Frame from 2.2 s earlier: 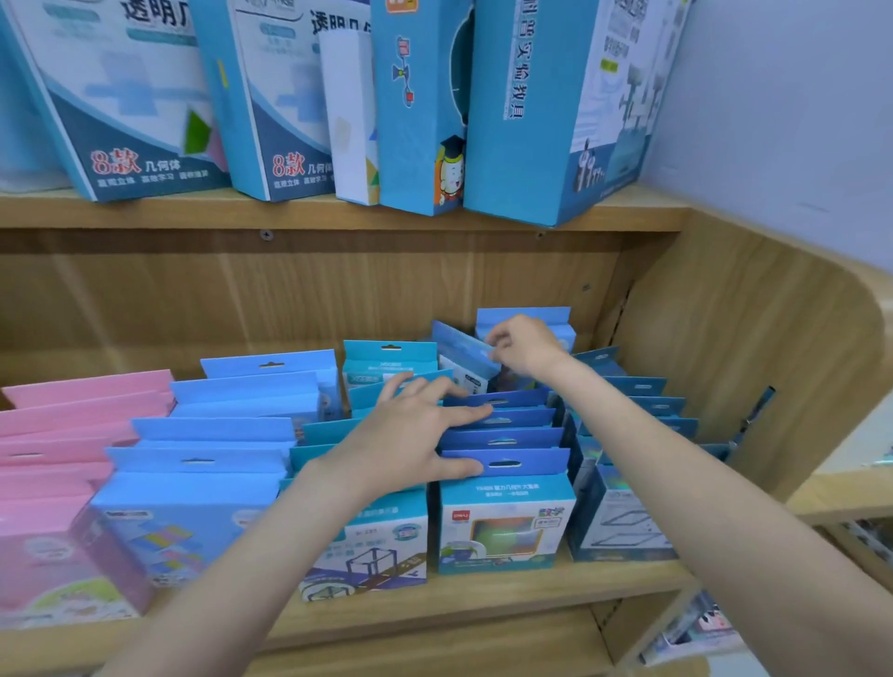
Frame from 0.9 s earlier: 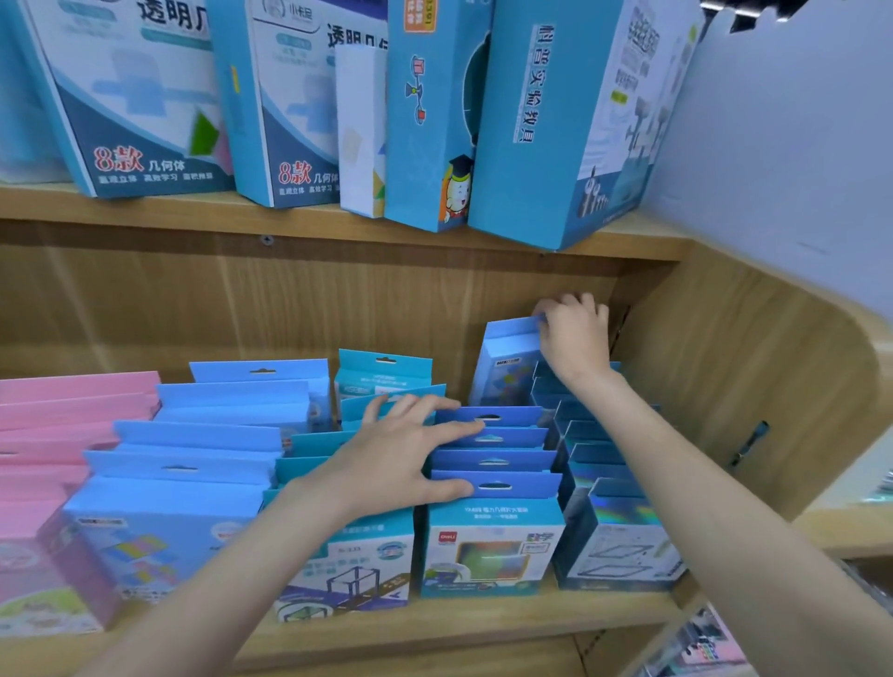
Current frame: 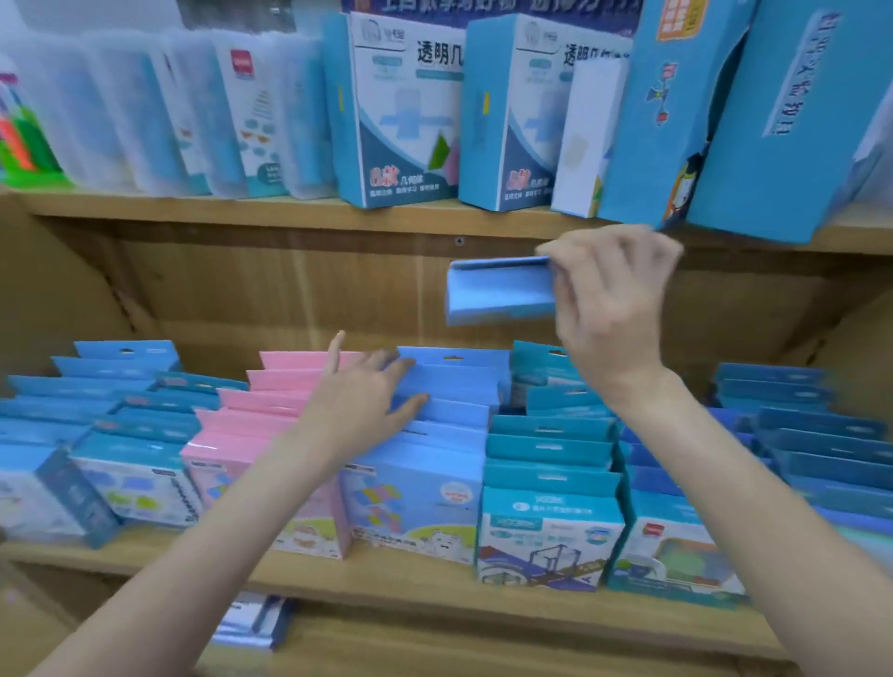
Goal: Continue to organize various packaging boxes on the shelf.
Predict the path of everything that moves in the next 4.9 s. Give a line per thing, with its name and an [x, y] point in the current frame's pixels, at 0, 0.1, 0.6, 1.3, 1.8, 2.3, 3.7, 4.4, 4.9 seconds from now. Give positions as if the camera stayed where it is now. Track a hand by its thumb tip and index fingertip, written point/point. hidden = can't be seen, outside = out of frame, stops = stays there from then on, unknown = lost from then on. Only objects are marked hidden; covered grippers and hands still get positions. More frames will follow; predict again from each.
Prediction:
light blue tangram box: [502, 290] [440, 305] [430, 332] stops
teal and white cube model box: [544, 364] [544, 364] [544, 364] [590, 346] [632, 340] [635, 335] [569, 383] stops
left hand: [428, 394]/[418, 354] [416, 395]/[410, 367] [410, 389]/[407, 367] [522, 376]/[518, 358] [544, 341]/[543, 340] [527, 346]/[528, 349] [573, 403]/[567, 406] [435, 392]/[452, 382] [54, 426]/[100, 409]
right hand: [571, 247]/[550, 245] [496, 255]/[475, 261] [519, 321]/[518, 316] [640, 320]/[629, 311] [686, 325]/[673, 309] [691, 317]/[681, 306] [772, 421]/[753, 416] [592, 409]/[582, 382] [254, 445]/[264, 387]

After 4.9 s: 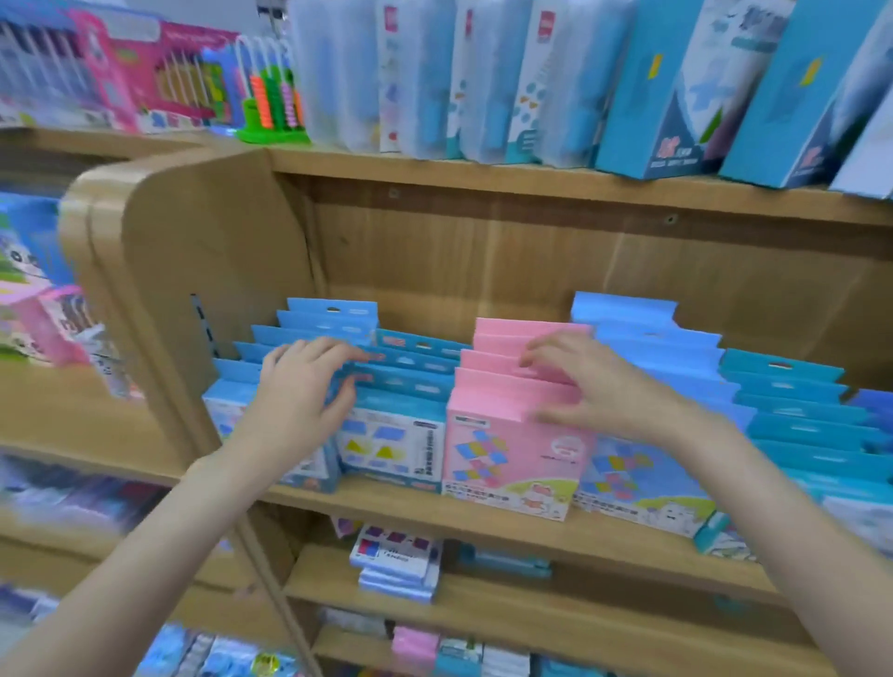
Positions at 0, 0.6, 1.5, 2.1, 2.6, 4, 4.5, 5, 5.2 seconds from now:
blue colourful shapes box: [258, 430] [313, 446] [317, 454] [316, 454] [314, 453] [302, 446] [298, 440] [292, 439] [287, 440]
left hand: [352, 376]/[365, 365] [244, 411]/[254, 371] [269, 460]/[268, 390] [270, 463]/[273, 371] [265, 462]/[260, 362] [252, 463]/[271, 388] [265, 469]/[271, 393] stops
right hand: [523, 408]/[515, 354] [382, 409]/[393, 363] [356, 354]/[332, 326] [325, 335]/[309, 322] [310, 340]/[303, 332] [322, 334]/[323, 327] [310, 323]/[318, 306] [342, 334]/[349, 331] [341, 334]/[349, 332]

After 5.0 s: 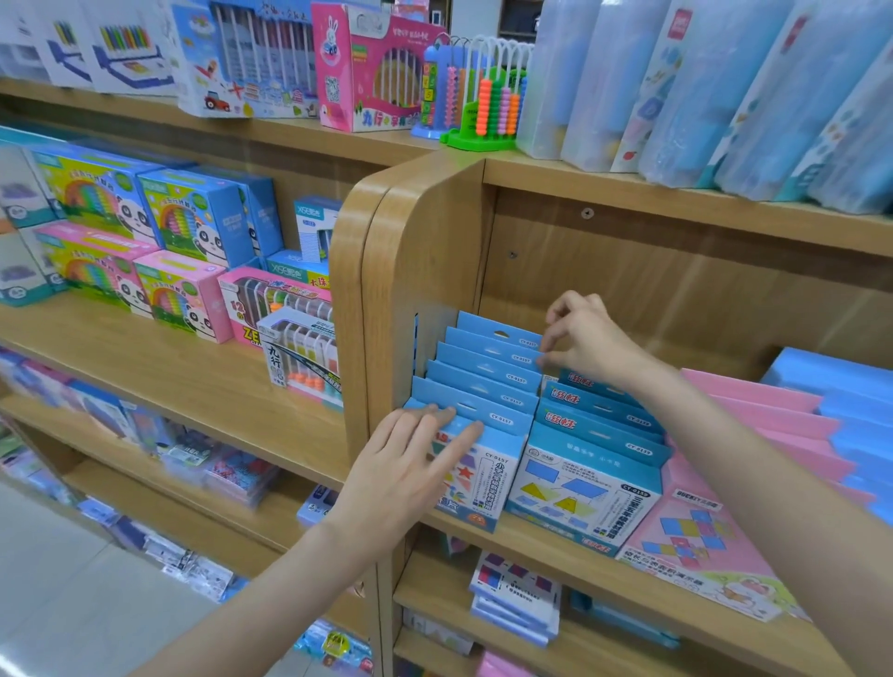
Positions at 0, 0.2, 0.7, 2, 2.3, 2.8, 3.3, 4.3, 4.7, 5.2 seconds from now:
teal shape cards box: hidden hidden hidden hidden hidden [595, 385] [583, 410] [599, 379] [598, 374] [601, 369]
blue colourful shapes box: [467, 466] [466, 468] [452, 457] stops
left hand: [439, 495]/[464, 418] [442, 498]/[464, 417] [462, 501]/[470, 417] [549, 514]/[548, 421] [613, 447]/[585, 362] [572, 343]/[562, 324] [567, 374]/[557, 343] [565, 374]/[555, 342] [565, 368]/[550, 342] [569, 387]/[555, 358]
right hand: [528, 362]/[539, 361] [527, 363]/[538, 362] [579, 458]/[574, 366] [654, 535]/[637, 398] [676, 482]/[642, 374] [581, 335]/[571, 341] [563, 411]/[541, 393] [570, 367]/[539, 320] [600, 352]/[588, 348] [598, 364]/[596, 361]

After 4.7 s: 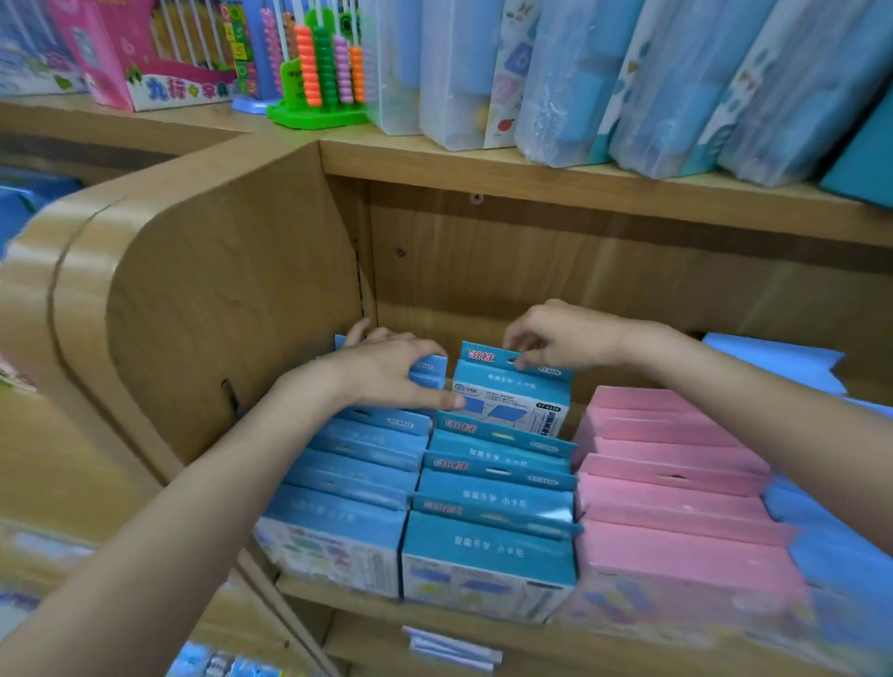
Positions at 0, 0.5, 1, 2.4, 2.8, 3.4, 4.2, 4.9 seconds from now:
pink tangram box: [684, 586] [684, 586] [684, 586] [684, 586] [684, 586] [658, 588] [640, 599] [648, 610]
left hand: [465, 398]/[453, 358] [445, 457]/[442, 398] [443, 600]/[454, 458] [403, 555]/[425, 459] [425, 581]/[431, 455] [488, 599]/[496, 510] [512, 592]/[487, 507] [634, 637]/[618, 480]
right hand: [509, 365]/[497, 359] [505, 383]/[502, 382] [488, 414]/[481, 386] [599, 613]/[558, 516] [566, 630]/[560, 505] [575, 622]/[581, 515] [676, 646]/[661, 501] [678, 667]/[676, 520]

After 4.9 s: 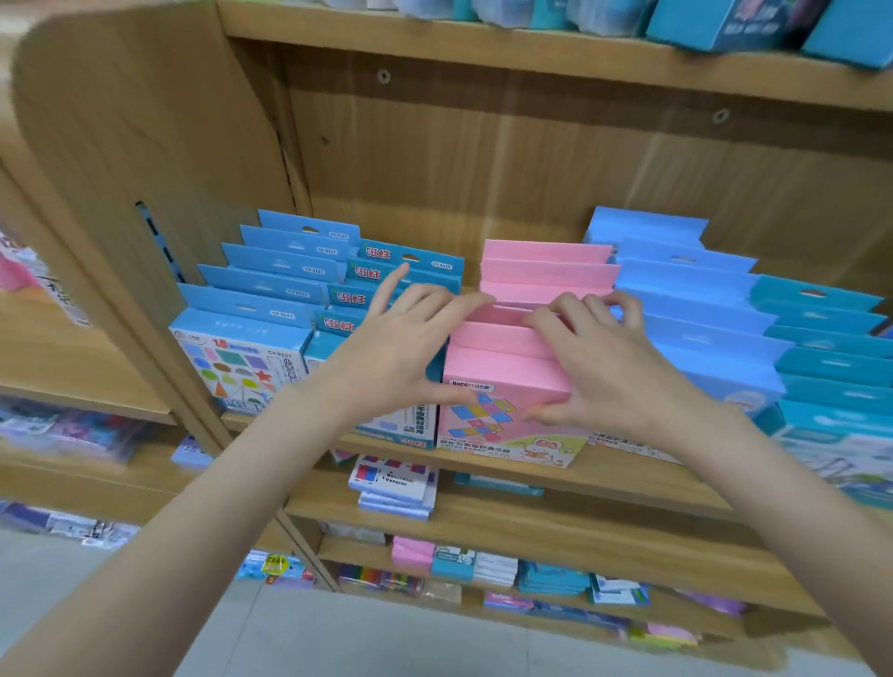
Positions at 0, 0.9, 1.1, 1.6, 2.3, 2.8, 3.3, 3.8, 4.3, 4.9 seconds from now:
pink tangram box: [547, 253] [547, 253] [547, 253] [537, 256] [522, 255] [529, 261] [522, 269] [533, 267] stops
pink tangram box: [548, 276] [548, 276] [548, 276] [544, 280] [533, 280] [538, 286] [533, 289] [554, 288] stops
light blue tangram box: [691, 405] [691, 405] [691, 405] [691, 405] [691, 405] [691, 405] [691, 405] [691, 405] [684, 401] [688, 427]
left hand: [482, 399]/[484, 297] [435, 399]/[426, 300] [482, 386]/[466, 255] [489, 393]/[479, 325] [494, 386]/[469, 328] [493, 388]/[479, 305] [482, 397]/[468, 312] [509, 396]/[501, 284] [533, 429]/[574, 310] [536, 419]/[570, 306]
right hand: [519, 425]/[533, 331] [512, 425]/[520, 328] [548, 310]/[555, 256] [555, 293]/[534, 263] [528, 286]/[533, 275] [529, 278]/[516, 270] [519, 297]/[499, 270] [658, 272]/[645, 241] [642, 408]/[632, 280] [649, 429]/[626, 306]

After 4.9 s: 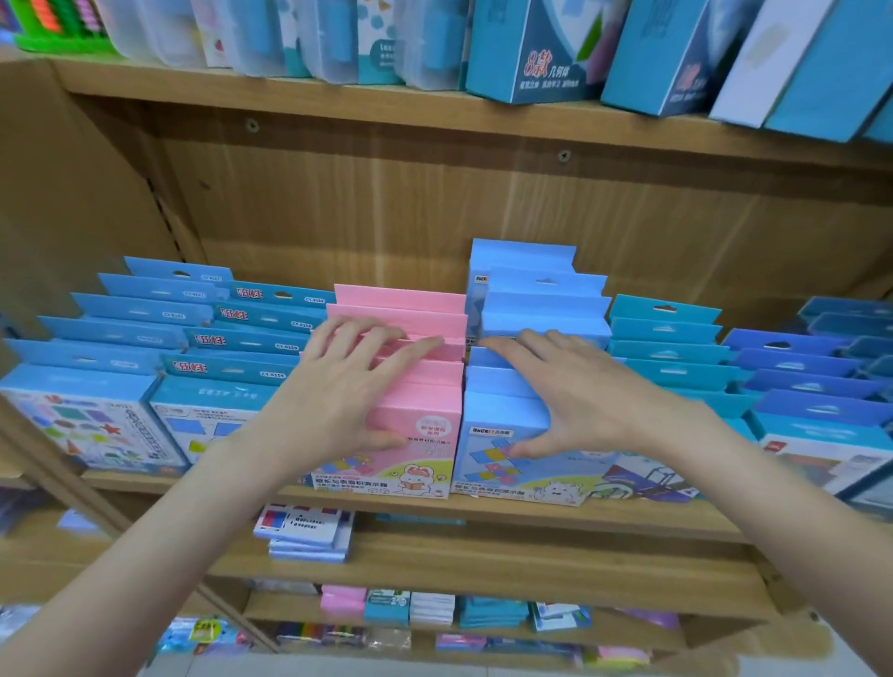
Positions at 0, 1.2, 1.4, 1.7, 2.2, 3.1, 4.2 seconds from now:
light blue tangram box: [520, 260] [520, 260] [520, 260] [520, 260] [520, 260] [518, 274] [521, 302]
light blue tangram box: [530, 447] [539, 455] [549, 453] [543, 451] stops
light blue tangram box: [546, 285] [546, 285] [546, 285] [527, 310] [531, 311] [541, 320] [541, 320]
light blue tangram box: [546, 315] [546, 315] [546, 315] [534, 335] [534, 339] [553, 342] [553, 342]
left hand: [401, 450]/[423, 336] [487, 440]/[479, 325] [531, 448]/[516, 314] [515, 442]/[497, 347] [513, 438]/[494, 348] [511, 440]/[477, 331] [510, 443]/[486, 346]
right hand: [498, 452]/[473, 333] [558, 417]/[535, 315] [583, 319]/[570, 265] [550, 355]/[525, 289] [529, 347]/[511, 313] [540, 286]/[533, 290] [536, 293]/[519, 306]

